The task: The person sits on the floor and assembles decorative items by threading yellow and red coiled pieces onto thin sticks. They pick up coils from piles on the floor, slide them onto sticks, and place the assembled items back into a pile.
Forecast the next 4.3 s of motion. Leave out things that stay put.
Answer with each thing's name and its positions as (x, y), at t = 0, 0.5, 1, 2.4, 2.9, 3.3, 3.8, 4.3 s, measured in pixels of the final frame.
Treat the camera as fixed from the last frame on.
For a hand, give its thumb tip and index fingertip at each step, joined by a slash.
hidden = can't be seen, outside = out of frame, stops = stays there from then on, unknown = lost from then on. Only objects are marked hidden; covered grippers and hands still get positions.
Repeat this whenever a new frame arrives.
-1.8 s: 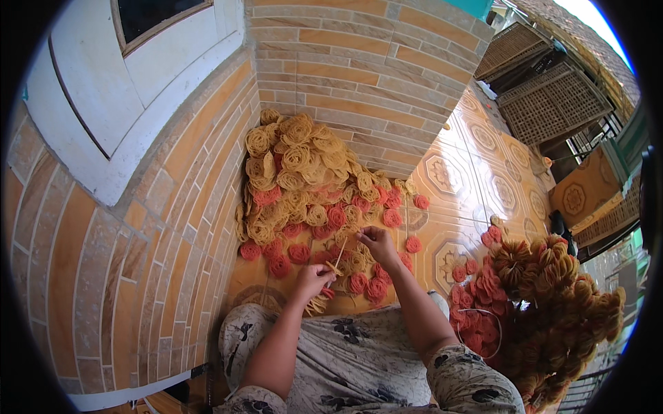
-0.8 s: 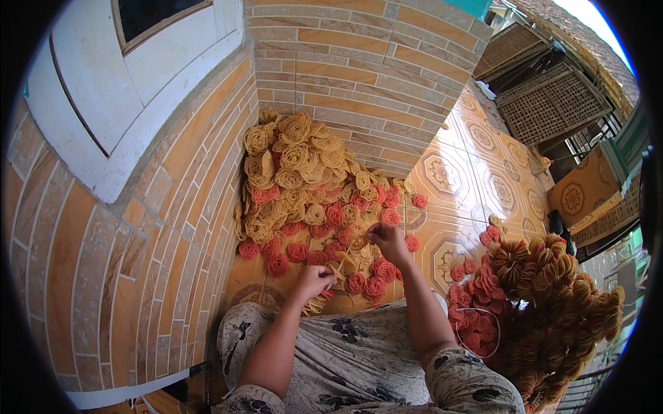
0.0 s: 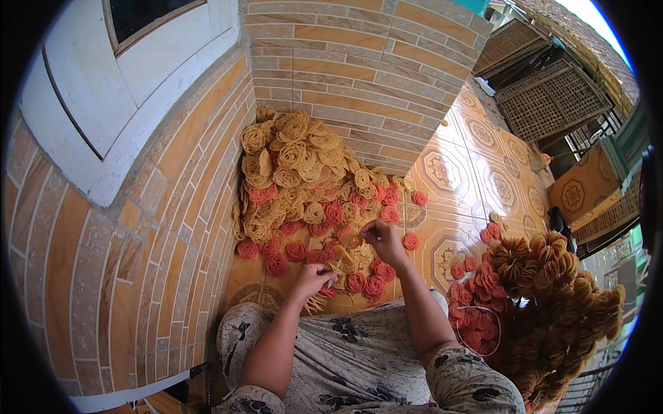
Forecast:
right hand: (363, 237)/(363, 234) (363, 242)/(366, 237) (354, 244)/(357, 242) (354, 263)/(355, 251) (356, 253)/(357, 243) (369, 244)/(371, 240) (364, 246)/(371, 240) (356, 243)/(362, 238)

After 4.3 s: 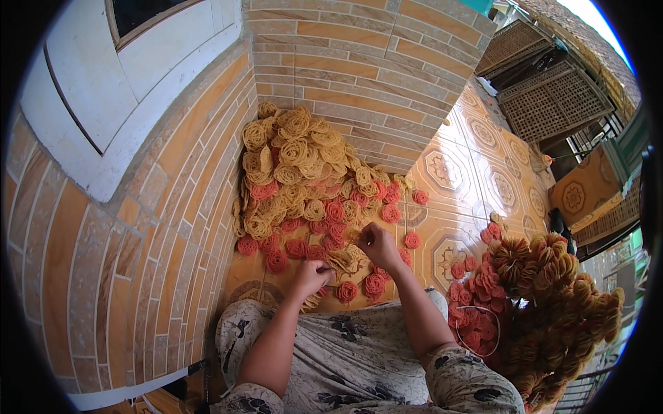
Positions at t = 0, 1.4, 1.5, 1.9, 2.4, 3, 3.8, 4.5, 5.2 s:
thin wooden stick with threaded coils: (339, 261) (333, 257) (329, 260) (319, 248) (312, 243) (343, 265) (344, 267) (335, 263) (344, 267)
red coil: (411, 240) (411, 240) (411, 240) (411, 240) (411, 240) (411, 240) (367, 242) hidden hidden
left hand: (333, 271)/(330, 273) (325, 260)/(322, 259) (323, 253)/(322, 252) (315, 251)/(318, 254) (312, 254)/(314, 252) (336, 272)/(336, 273) (339, 277)/(338, 281) (332, 269)/(333, 272) (339, 276)/(337, 280)
right hand: (356, 241)/(362, 236) (345, 237)/(351, 231) (341, 247)/(349, 240) (323, 225)/(337, 222) (324, 213)/(321, 205) (406, 227)/(410, 224) (374, 244)/(375, 246) (352, 287)/(349, 273) (362, 254)/(364, 248)

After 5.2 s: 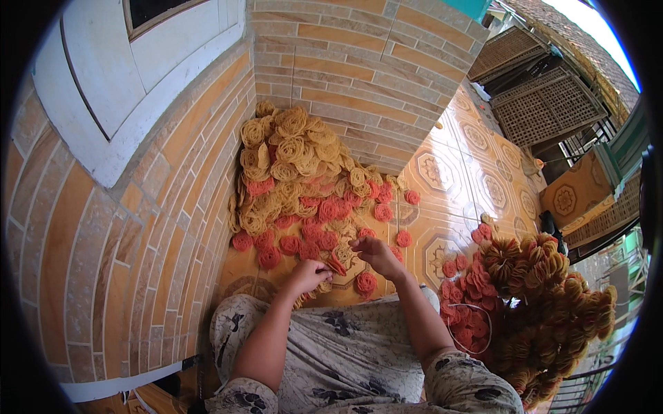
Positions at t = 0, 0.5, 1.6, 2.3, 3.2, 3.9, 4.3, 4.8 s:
thin wooden stick with threaded coils: (337, 264) (324, 249) (336, 257) (335, 252) (323, 245) (319, 245) (321, 247) (314, 247)
yellow coil: hidden hidden (361, 224) (349, 243) hidden hidden hidden hidden
left hand: (332, 273)/(330, 277) (325, 260)/(326, 261) (330, 272)/(332, 272) (329, 266)/(328, 264) (319, 259)/(316, 257) (315, 257)/(313, 256) stops
right hand: (354, 252)/(357, 245) (332, 228)/(340, 219) (371, 227)/(373, 219) (357, 240)/(360, 233) (337, 227)/(336, 219) (336, 226)/(333, 222) (340, 228)/(337, 226) (330, 218)/(326, 223)

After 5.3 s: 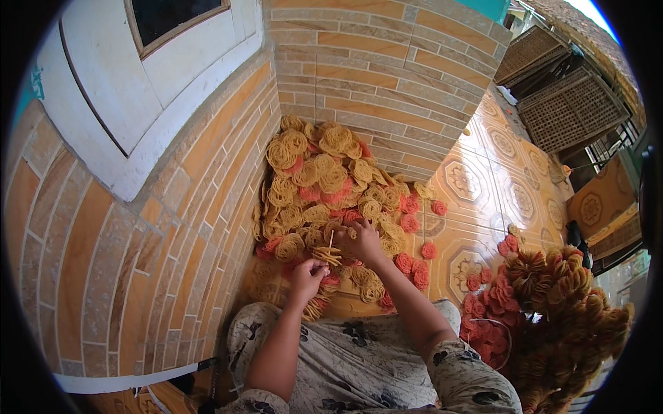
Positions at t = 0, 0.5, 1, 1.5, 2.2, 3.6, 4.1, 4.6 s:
thin wooden stick with threaded coils: (327, 254) (328, 253) (330, 256) (332, 254) (338, 255) (361, 252) (361, 256) (328, 254)
left hand: (327, 266)/(325, 265) (326, 266)/(325, 265) (332, 270)/(329, 268) (329, 269)/(326, 267) (333, 271)/(330, 268) (355, 267)/(358, 273) (355, 269)/(356, 275) (336, 259)/(336, 259)
right hand: (341, 233)/(347, 225) (343, 240)/(344, 234) (359, 224)/(355, 237) (351, 247)/(353, 239) (359, 239)/(361, 242) (382, 228)/(378, 238) (380, 227)/(374, 232) (359, 239)/(359, 233)

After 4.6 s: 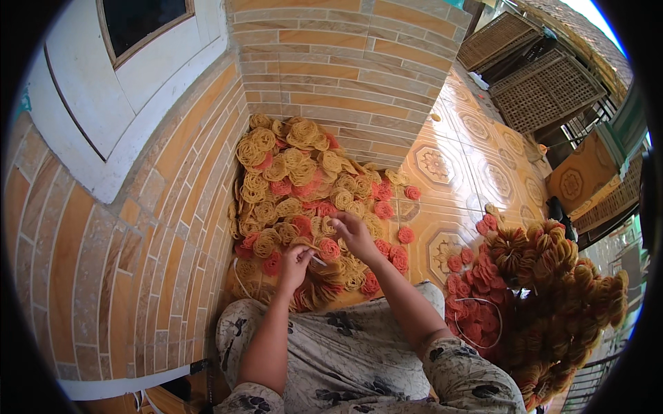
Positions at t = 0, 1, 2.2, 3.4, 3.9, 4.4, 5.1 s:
thin wooden stick with threaded coils: (306, 246) (336, 252) (349, 258) (323, 244) (335, 250) stops
red coil: hidden (381, 248) (364, 234) hidden hidden hidden hidden
left hand: (314, 251)/(314, 251) (332, 262)/(333, 263) (342, 267)/(341, 265) (320, 253)/(321, 254) (331, 261)/(329, 261) stops
right hand: (334, 228)/(333, 223) (377, 266)/(382, 244) (365, 244)/(361, 240) (338, 215)/(337, 216) (358, 224)/(361, 223) (356, 229)/(357, 227) (354, 223)/(358, 214)

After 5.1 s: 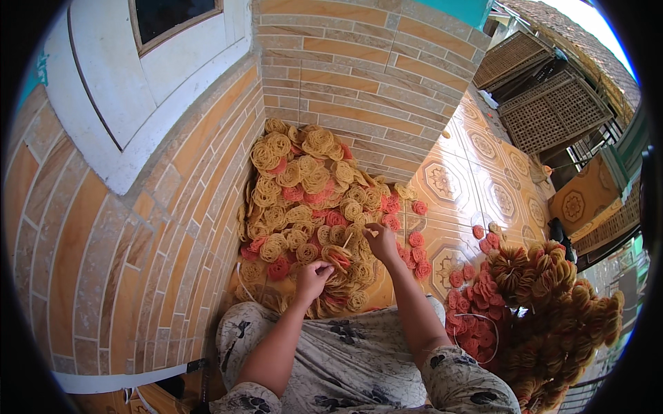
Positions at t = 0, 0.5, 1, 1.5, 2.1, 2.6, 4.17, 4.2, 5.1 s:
thin wooden stick with threaded coils: (337, 258) (336, 257) (337, 256) (336, 255) (310, 243) (329, 254) (333, 245) (336, 244) (344, 252)
left hand: (334, 267)/(331, 266) (333, 267)/(330, 268) (331, 267)/(328, 266) (330, 266)/(328, 266) (310, 259)/(309, 258) (322, 264)/(319, 264) (328, 263)/(325, 261) (328, 263)/(325, 261) (337, 263)/(335, 261)
right hand: (361, 234)/(365, 226) (362, 230)/(364, 232) (359, 240)/(362, 232) (360, 232)/(365, 230) (336, 239)/(340, 228) (348, 228)/(350, 226) (348, 233)/(352, 234) (351, 230)/(354, 231) (351, 227)/(351, 225)

